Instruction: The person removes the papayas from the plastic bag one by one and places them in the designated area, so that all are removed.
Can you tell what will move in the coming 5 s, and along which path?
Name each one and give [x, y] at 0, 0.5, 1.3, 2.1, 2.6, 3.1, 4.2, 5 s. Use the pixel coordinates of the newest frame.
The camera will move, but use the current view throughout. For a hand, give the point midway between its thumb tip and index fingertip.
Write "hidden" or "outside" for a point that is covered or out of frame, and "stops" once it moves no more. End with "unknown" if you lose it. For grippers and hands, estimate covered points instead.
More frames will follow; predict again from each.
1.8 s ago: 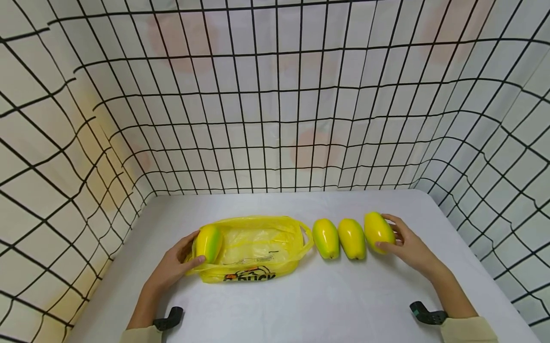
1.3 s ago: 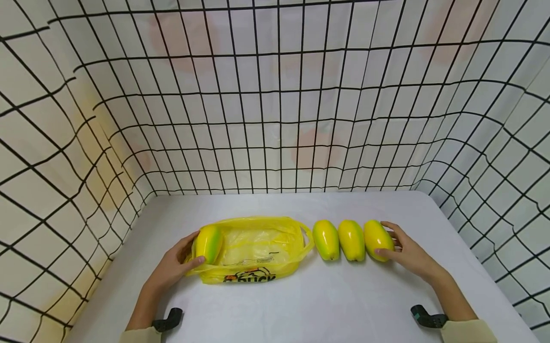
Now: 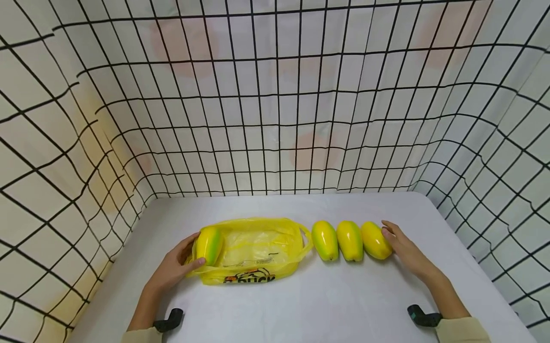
right hand: [387, 225] [381, 220] [342, 214] [300, 218] [283, 221] [267, 227] [234, 239] [217, 240]

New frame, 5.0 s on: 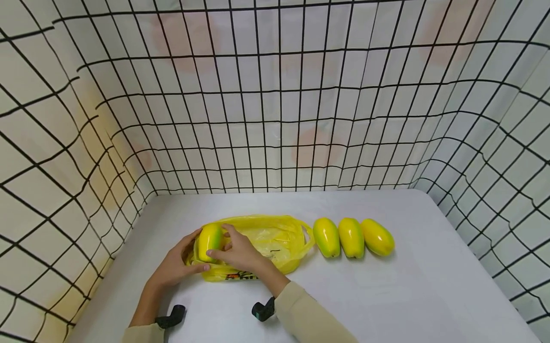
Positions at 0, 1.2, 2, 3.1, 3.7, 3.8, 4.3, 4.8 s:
yellow-green papaya: [211, 242] [224, 240] [251, 237] [298, 223] [322, 218] [328, 217] [359, 217] [378, 219]
right hand: [219, 237] [227, 237] [257, 234] [305, 221] [329, 215] [335, 214] [366, 212] [388, 213]

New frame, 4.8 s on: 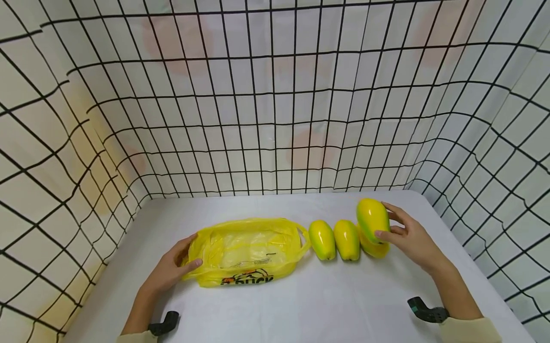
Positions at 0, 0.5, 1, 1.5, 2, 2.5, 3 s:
yellow-green papaya: [373, 220] [392, 222] [400, 225] [400, 231] [398, 235] stops
right hand: [382, 215] [400, 216] [408, 220] [407, 224] [405, 228] stops

